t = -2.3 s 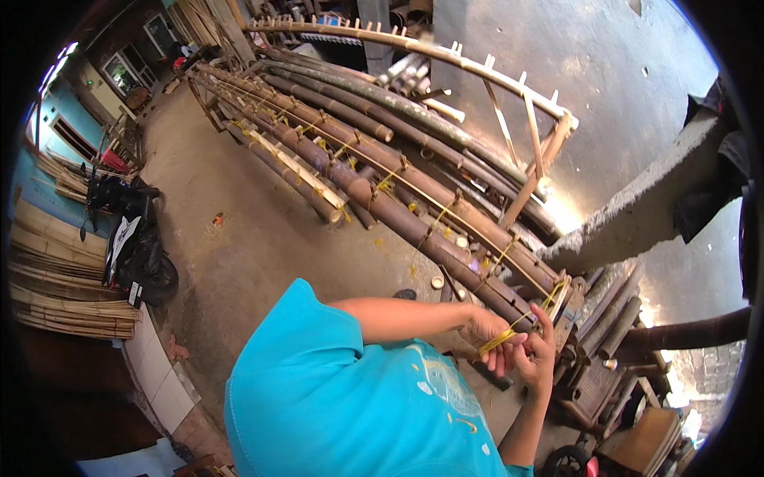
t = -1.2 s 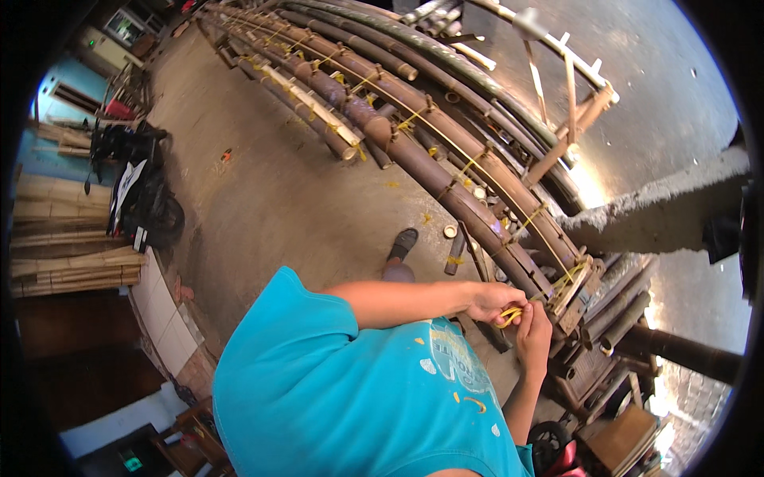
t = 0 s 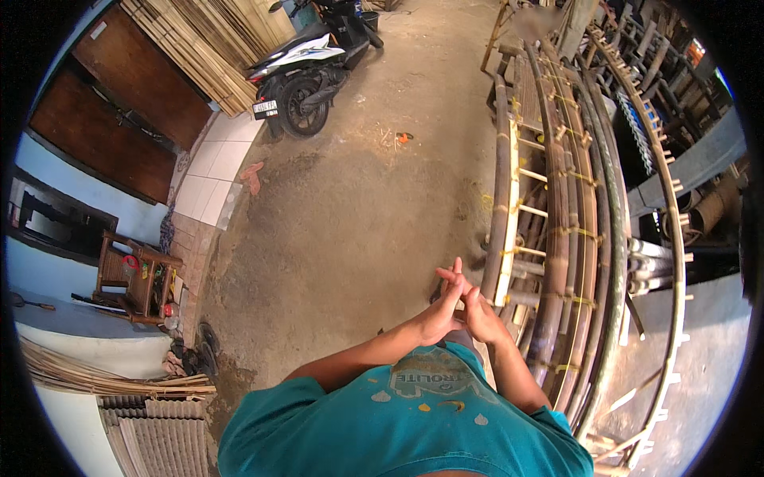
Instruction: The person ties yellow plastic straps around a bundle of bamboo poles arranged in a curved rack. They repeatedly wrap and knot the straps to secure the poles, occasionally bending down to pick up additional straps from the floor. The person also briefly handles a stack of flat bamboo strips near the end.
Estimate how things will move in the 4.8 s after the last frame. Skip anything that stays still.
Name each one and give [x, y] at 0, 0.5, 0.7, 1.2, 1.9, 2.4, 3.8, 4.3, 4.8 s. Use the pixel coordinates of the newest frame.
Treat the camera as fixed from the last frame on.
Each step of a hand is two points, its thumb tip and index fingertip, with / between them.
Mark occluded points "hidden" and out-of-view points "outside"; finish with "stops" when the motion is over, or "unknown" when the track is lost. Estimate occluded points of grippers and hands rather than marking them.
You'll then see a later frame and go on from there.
short thin bamboo sliver: hidden hidden hidden hidden [529, 33] [509, 3] [426, 15] [401, 33] [415, 53]
left hand: [456, 278]/[459, 268] [449, 100]/[486, 111] [470, 91]/[470, 114] [478, 29]/[477, 31] [481, 11]/[481, 15] [511, 5]/[515, 11] [432, 17]/[432, 17] [402, 34]/[403, 35] [417, 53]/[415, 58]
right hand: [476, 291]/[445, 274] [487, 114]/[459, 111] [461, 123]/[451, 122] [482, 41]/[487, 35] [530, 33]/[532, 36] [513, 4]/[514, 5] [420, 13]/[421, 16] [400, 31]/[399, 33] [409, 51]/[409, 56]

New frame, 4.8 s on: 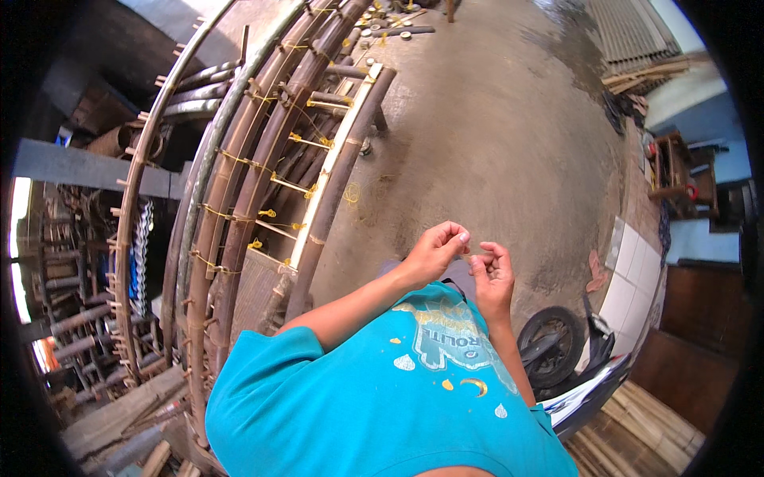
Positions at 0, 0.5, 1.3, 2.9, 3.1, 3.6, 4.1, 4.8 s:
short thin bamboo sliver: [468, 249] [497, 168] [490, 127] [471, 131] [473, 125] [480, 125] [478, 126] [491, 115]
left hand: [467, 236]/[469, 237] [497, 165]/[494, 162] [484, 123]/[489, 125] [477, 136]/[476, 142] [480, 129]/[481, 136] [479, 127]/[479, 132] [474, 128]/[474, 135] [485, 117]/[484, 118]
right hand: [477, 258]/[478, 246] [502, 168]/[498, 168] [498, 127]/[496, 127] [487, 132]/[482, 125] [485, 128]/[480, 126] [489, 123]/[483, 124] [491, 124]/[488, 123] [503, 112]/[499, 118]

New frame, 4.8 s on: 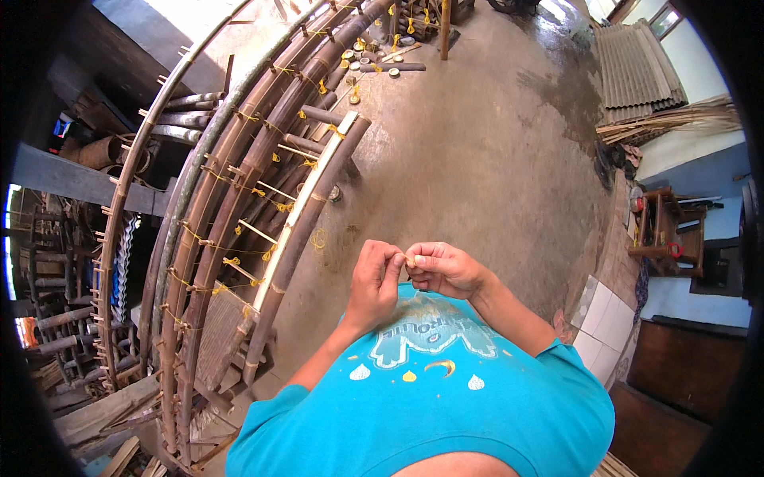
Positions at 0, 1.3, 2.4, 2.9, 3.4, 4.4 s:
short thin bamboo sliver: [406, 259] [461, 219] [465, 101] [456, 34] outside hidden
left hand: [400, 260]/[400, 259] [447, 207]/[449, 213] [460, 101]/[460, 106] [444, 38]/[445, 40] [451, 2]/[451, 3] outside
right hand: [419, 259]/[412, 264] [479, 231]/[472, 232] [474, 99]/[470, 100] [478, 29]/[475, 29] outside outside

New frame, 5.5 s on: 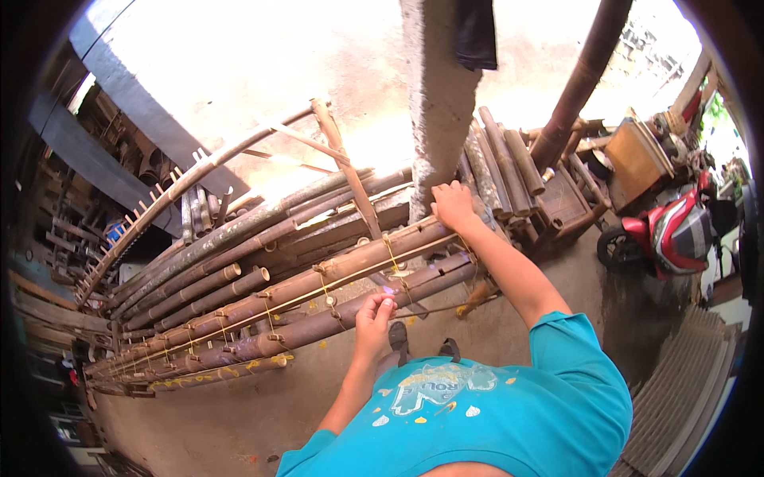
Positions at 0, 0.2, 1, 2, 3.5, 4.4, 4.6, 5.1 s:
long yellow plastic cord: hidden hidden [456, 299] [439, 317] [439, 306] [442, 311] [437, 322] [432, 314]
left hand: [388, 300]/[393, 297] [371, 297]/[377, 296] [462, 275]/[472, 275] [461, 307]/[478, 322] [463, 292]/[460, 268] [457, 281]/[469, 274] [446, 299]/[461, 335] [429, 304]/[435, 320]
right hand: [438, 203]/[440, 197] [440, 205]/[443, 203] [454, 354]/[458, 344] [481, 312]/[478, 321] [463, 360]/[460, 360] [473, 340]/[472, 352] [469, 315]/[465, 314] [455, 308]/[458, 308]

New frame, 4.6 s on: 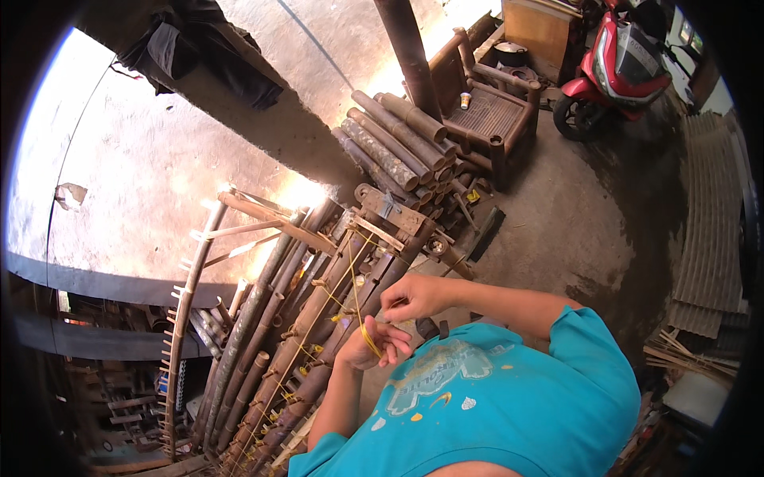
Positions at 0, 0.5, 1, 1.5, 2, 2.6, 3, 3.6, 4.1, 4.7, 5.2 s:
long yellow plastic cord: [369, 340] [363, 335] [365, 346] [349, 303] [337, 291] [354, 280] [345, 291] [337, 280] [371, 270] [386, 282] [347, 258]
left hand: [363, 318]/[406, 336] [357, 328]/[377, 334] [358, 328]/[366, 329] [334, 310]/[343, 292] [341, 288]/[353, 285] [357, 285]/[366, 283] [352, 296]/[362, 297] [349, 286]/[356, 286] [364, 284]/[373, 288] [371, 294]/[379, 300] [340, 274]/[347, 277]
right hand: [394, 319]/[395, 318] [376, 320]/[382, 317] [369, 326]/[351, 317] [369, 305]/[371, 303] [368, 289]/[359, 278] [380, 286]/[361, 286] [383, 266]/[380, 276] [352, 309]/[349, 292] [376, 265]/[374, 266] [386, 250]/[373, 276] [354, 318]/[331, 285]

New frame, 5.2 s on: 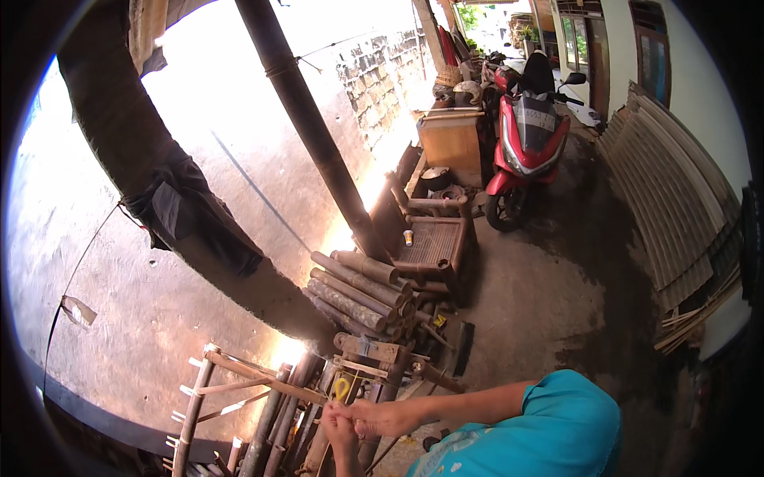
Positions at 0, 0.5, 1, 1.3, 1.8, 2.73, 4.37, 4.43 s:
long yellow plastic cord: [341, 389] [369, 413] [378, 410] [349, 403] [297, 391] hidden hidden hidden
left hand: [338, 405]/[345, 407] [359, 409]/[371, 416] [359, 415]/[366, 421] [342, 400]/[357, 407] [276, 396]/[291, 387] outside unknown
right hand: [360, 428]/[334, 410] [345, 396]/[328, 389] [349, 368]/[345, 390] [333, 389]/[322, 389] [386, 396]/[378, 380] [405, 397]/[406, 396] unknown

